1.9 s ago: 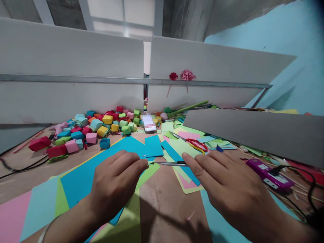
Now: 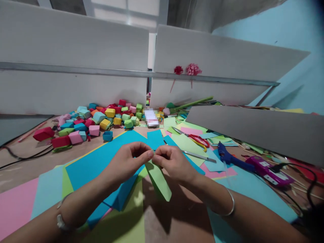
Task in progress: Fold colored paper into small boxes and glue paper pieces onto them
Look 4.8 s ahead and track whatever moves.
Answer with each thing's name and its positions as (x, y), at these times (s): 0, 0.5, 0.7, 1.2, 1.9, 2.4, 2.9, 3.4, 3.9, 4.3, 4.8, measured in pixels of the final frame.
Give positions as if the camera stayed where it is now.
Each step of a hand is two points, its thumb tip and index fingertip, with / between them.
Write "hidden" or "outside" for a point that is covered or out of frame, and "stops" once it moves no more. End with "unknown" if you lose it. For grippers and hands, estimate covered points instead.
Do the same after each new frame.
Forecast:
light green folded paper: (158, 179) (149, 160) (146, 157) (136, 175) (138, 173) (143, 173) (145, 173) (142, 173) (142, 172) (144, 172) (142, 173)
left hand: (157, 153)/(153, 157) (145, 141)/(138, 148) (143, 141)/(136, 145) (128, 170)/(123, 172) (129, 168)/(125, 169) (130, 171)/(139, 173) (136, 173)/(136, 175) (137, 174)/(131, 177) (138, 173)/(129, 174) (135, 168)/(138, 170) (141, 179)/(137, 172)
right hand: (151, 157)/(159, 164) (148, 155)/(157, 166) (149, 157)/(153, 163) (148, 169)/(144, 169) (148, 169)/(146, 172) (148, 167)/(148, 168) (159, 176)/(159, 184) (154, 177)/(151, 182) (158, 172)/(157, 180) (155, 163)/(155, 169) (155, 166)/(148, 169)

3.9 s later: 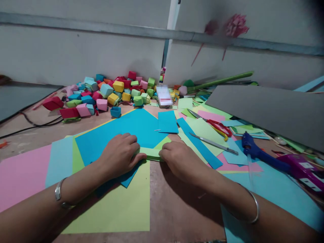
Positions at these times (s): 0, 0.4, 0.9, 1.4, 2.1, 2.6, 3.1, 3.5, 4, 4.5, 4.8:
light green folded paper: (150, 153) (153, 154) (150, 155) (150, 164) (150, 160) (153, 159) (149, 158) (151, 159) (152, 155) (150, 153) (151, 153)
left hand: (146, 154)/(137, 153) (143, 149)/(146, 151) (148, 161)/(145, 153) (149, 161)/(137, 175) (149, 167)/(145, 154) (147, 164)/(145, 155) (130, 146)/(140, 148) (140, 156)/(138, 154) (143, 167)/(135, 167) (141, 156)/(137, 153) (140, 155)/(137, 152)
right hand: (168, 157)/(167, 163) (166, 146)/(165, 153) (166, 150)/(157, 152) (167, 154)/(163, 159) (157, 157)/(155, 157) (176, 158)/(179, 164) (176, 162)/(171, 168) (177, 162)/(169, 167) (160, 175)/(166, 165) (161, 160)/(164, 158) (162, 170)/(162, 173)

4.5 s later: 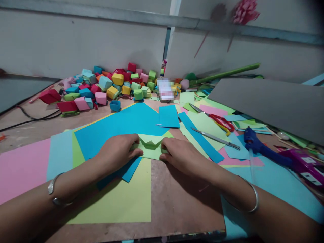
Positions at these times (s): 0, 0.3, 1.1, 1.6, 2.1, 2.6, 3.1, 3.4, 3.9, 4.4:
light green folded paper: (151, 147) (151, 147) (151, 147) (152, 147) (154, 141) (155, 144) (151, 151) (157, 149) (148, 155) (153, 147)
left hand: (141, 150)/(137, 148) (141, 150)/(137, 146) (119, 141)/(122, 138) (141, 167)/(134, 165) (149, 165)/(145, 158) (157, 161)/(162, 148) (161, 164)/(152, 152) (141, 156)/(148, 157) (126, 151)/(144, 153) (142, 154)/(144, 152)
right hand: (162, 155)/(165, 153) (163, 164)/(163, 167) (178, 179)/(178, 183) (175, 178)/(176, 181) (169, 170)/(168, 175) (165, 141)/(160, 131) (169, 151)/(156, 151) (166, 140)/(160, 146) (162, 148)/(159, 151) (159, 150)/(158, 146)

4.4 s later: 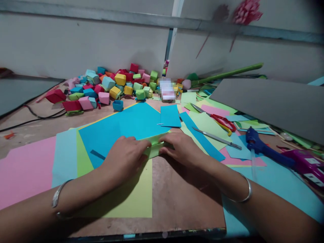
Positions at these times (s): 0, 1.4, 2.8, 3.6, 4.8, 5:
light green folded paper: (154, 146) (155, 148) (154, 144) (159, 146) (153, 159) (150, 160)
left hand: (144, 152)/(146, 150) (130, 182)/(128, 191) (147, 156)/(145, 160) unknown
right hand: (161, 149)/(160, 145) (189, 159)/(186, 166) (158, 160)/(162, 157) (167, 139)/(171, 141) (162, 146)/(166, 148) (160, 147)/(162, 149)

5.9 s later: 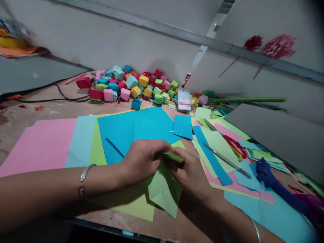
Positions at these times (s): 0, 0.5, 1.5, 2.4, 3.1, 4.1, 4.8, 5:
light green folded paper: (166, 177) (172, 166) (170, 171) (173, 176) (180, 182) (173, 187) stops
left hand: (163, 155)/(173, 154) (168, 154)/(165, 148) (167, 154)/(166, 149) (165, 145)/(171, 147) (173, 154)/(177, 156) (175, 164)/(181, 165) (169, 161)/(173, 172) (167, 160)/(178, 163)
right hand: (170, 160)/(167, 158) (179, 149)/(174, 147) (177, 152)/(176, 154) (177, 156)/(168, 151) (182, 156)/(177, 154) (177, 159)/(178, 165) (175, 158)/(174, 163) (177, 157)/(176, 164)

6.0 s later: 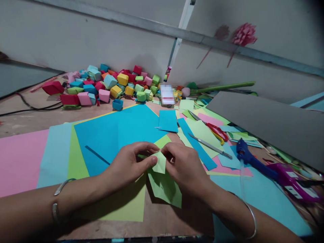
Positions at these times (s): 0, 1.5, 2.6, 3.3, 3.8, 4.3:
light green folded paper: (163, 177) (162, 184) (153, 184) (159, 181) (150, 175) (150, 169)
left hand: (158, 158)/(160, 153) (155, 158)/(157, 159) (149, 156)/(153, 155) (151, 155)/(160, 151) (144, 150)/(149, 152) (148, 148)/(149, 151)
right hand: (167, 157)/(165, 161) (166, 161)/(162, 164) (160, 162)/(152, 155) (164, 155)/(163, 162) (161, 150)/(157, 151) (158, 151)/(152, 151)

